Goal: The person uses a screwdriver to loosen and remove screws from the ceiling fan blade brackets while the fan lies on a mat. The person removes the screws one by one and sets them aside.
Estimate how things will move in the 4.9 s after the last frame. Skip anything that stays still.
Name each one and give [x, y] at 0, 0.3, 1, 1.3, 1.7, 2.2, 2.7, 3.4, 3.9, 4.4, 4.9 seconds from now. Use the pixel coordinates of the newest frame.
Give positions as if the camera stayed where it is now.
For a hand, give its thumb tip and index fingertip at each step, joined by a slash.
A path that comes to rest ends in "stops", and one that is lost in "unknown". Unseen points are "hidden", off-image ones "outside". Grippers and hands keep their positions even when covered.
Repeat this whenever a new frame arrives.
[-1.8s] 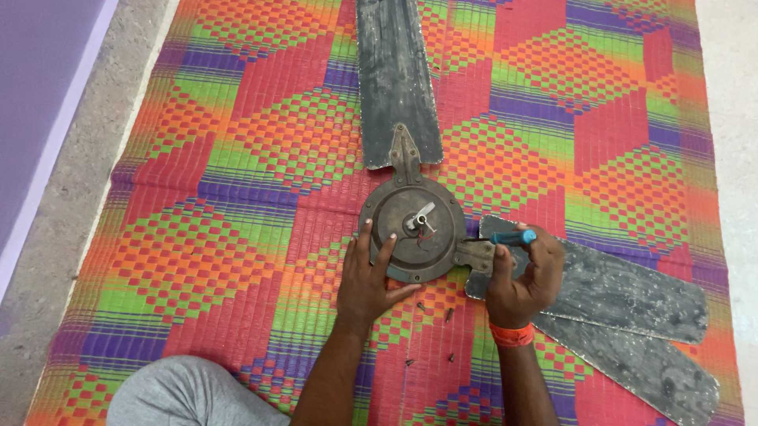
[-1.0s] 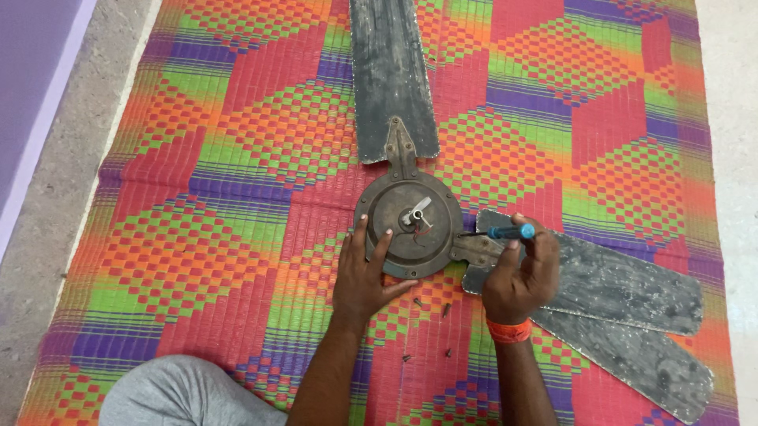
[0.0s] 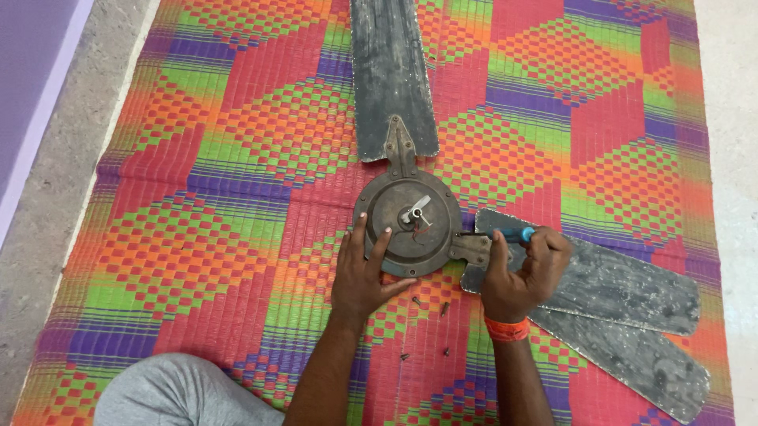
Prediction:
blue-handled screwdriver: [503, 234] [500, 232] [501, 234] [500, 234] [524, 243] [479, 247] [475, 249] [517, 249] [470, 247] [477, 245] [459, 263]
dark grey fan blade: [592, 280] [592, 280] [592, 280] [592, 280] [592, 280] [590, 279] [588, 278] [620, 280] stops
left hand: [418, 286]/[388, 229] [418, 286]/[388, 229] [417, 287]/[387, 229] [418, 286]/[387, 229] [418, 286]/[388, 229] [417, 287]/[387, 229] [416, 287]/[386, 230] [417, 287]/[386, 231] [417, 289]/[383, 228] [414, 280]/[375, 222] [398, 259]/[345, 216]
right hand: [496, 233]/[526, 229] [508, 237]/[525, 223] [493, 235]/[524, 230] [506, 238]/[529, 225] [539, 240]/[556, 229] [456, 269]/[474, 219] [460, 261]/[472, 218] [502, 258]/[517, 218] [453, 236]/[461, 220] [454, 242]/[463, 228] [428, 271]/[448, 277]

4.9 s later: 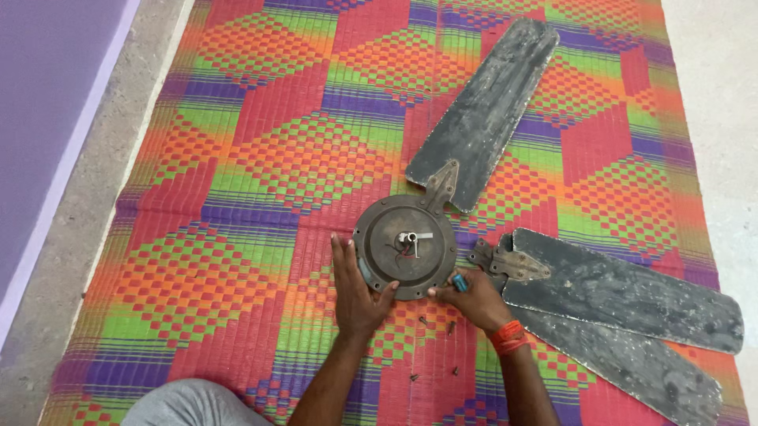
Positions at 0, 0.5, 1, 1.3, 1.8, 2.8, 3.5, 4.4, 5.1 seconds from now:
blue-handled screwdriver: [461, 283] [471, 269] [459, 283] [501, 263] [487, 263] [481, 266] [479, 266] [467, 267] [484, 256]
left hand: [400, 280]/[347, 240] [381, 272]/[348, 241] [402, 282]/[353, 241] [396, 279]/[358, 242] stops
right hand: [431, 292]/[450, 297] [447, 264]/[458, 272] [429, 293]/[448, 294] [481, 262]/[484, 255] [490, 256]/[502, 249] [467, 262]/[487, 256] [470, 260]/[486, 255] [454, 266]/[472, 246] [471, 259]/[503, 230]

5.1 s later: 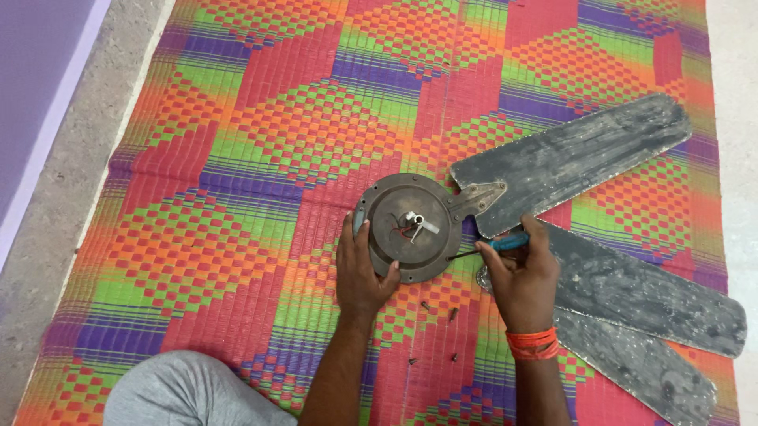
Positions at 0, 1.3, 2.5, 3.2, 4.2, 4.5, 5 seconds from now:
blue-handled screwdriver: [495, 245] [475, 263] [463, 265] [461, 267] [453, 269] stops
left hand: [396, 262]/[364, 221] [396, 262]/[365, 223] [401, 296]/[353, 225] stops
right hand: [481, 247]/[518, 219] [458, 258]/[479, 251] [474, 266]/[482, 273] [475, 274]/[480, 279] [468, 287]/[478, 286] [473, 285]/[484, 288] [466, 276]/[469, 267]

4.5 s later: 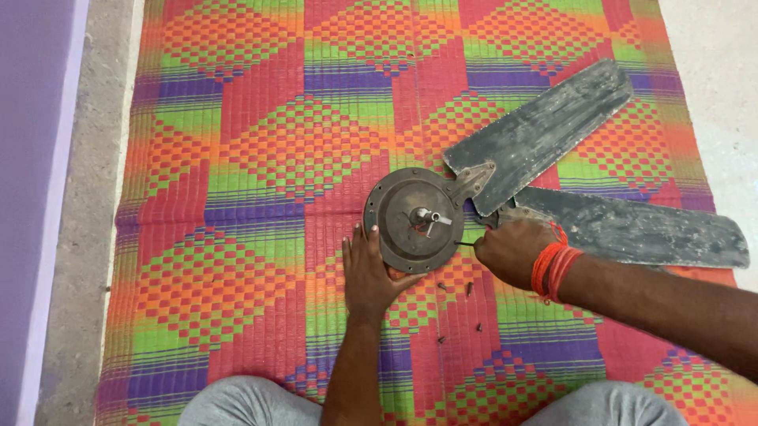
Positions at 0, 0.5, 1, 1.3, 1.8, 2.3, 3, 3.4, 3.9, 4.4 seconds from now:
blue-handled screwdriver: [468, 244] [473, 245] [497, 239] [494, 240] [496, 239] [500, 239] [498, 236] [497, 239] [499, 234] [494, 243]
right hand: [494, 254]/[504, 255] [487, 247]/[488, 237] [485, 239]/[508, 227] [492, 237]/[512, 232] [505, 239]/[516, 233] [513, 235]/[527, 233] [519, 237]/[518, 233] [505, 235]/[518, 236] [520, 232]/[523, 234] [499, 243]/[514, 242]

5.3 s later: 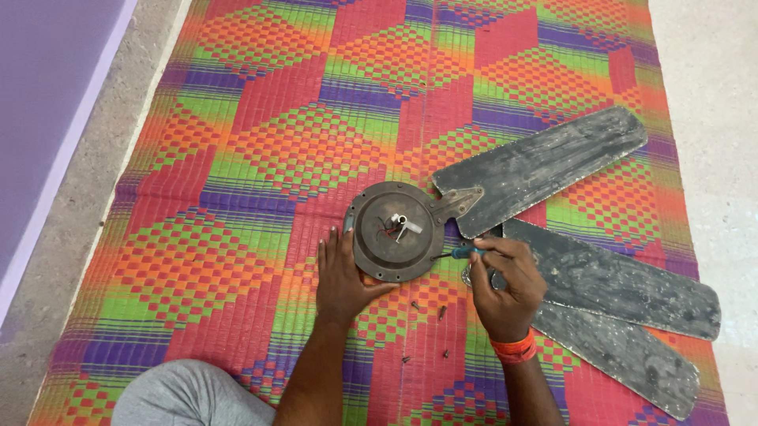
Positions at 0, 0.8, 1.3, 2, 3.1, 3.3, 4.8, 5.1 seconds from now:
right hand: [474, 253]/[480, 256] [478, 251]/[483, 251] [474, 252]/[479, 256] [497, 251]/[485, 238] [478, 246]/[487, 243] [480, 247]/[492, 248] [467, 252]/[484, 255] [473, 251]/[487, 253]

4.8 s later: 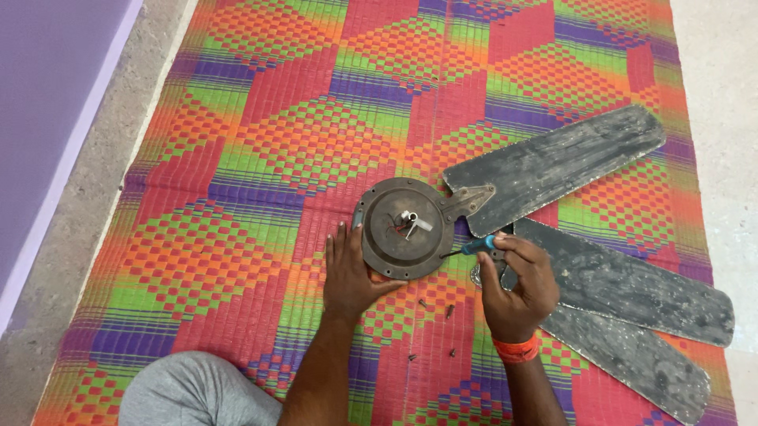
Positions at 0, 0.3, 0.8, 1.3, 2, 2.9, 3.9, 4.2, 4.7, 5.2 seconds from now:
right hand: [480, 251]/[497, 254] [485, 250]/[501, 253] [484, 251]/[498, 255] [480, 251]/[494, 257] [489, 250]/[501, 254] [473, 253]/[487, 257] [490, 243]/[507, 248] [496, 241]/[509, 247] [506, 243]/[517, 250] [497, 244]/[514, 246]

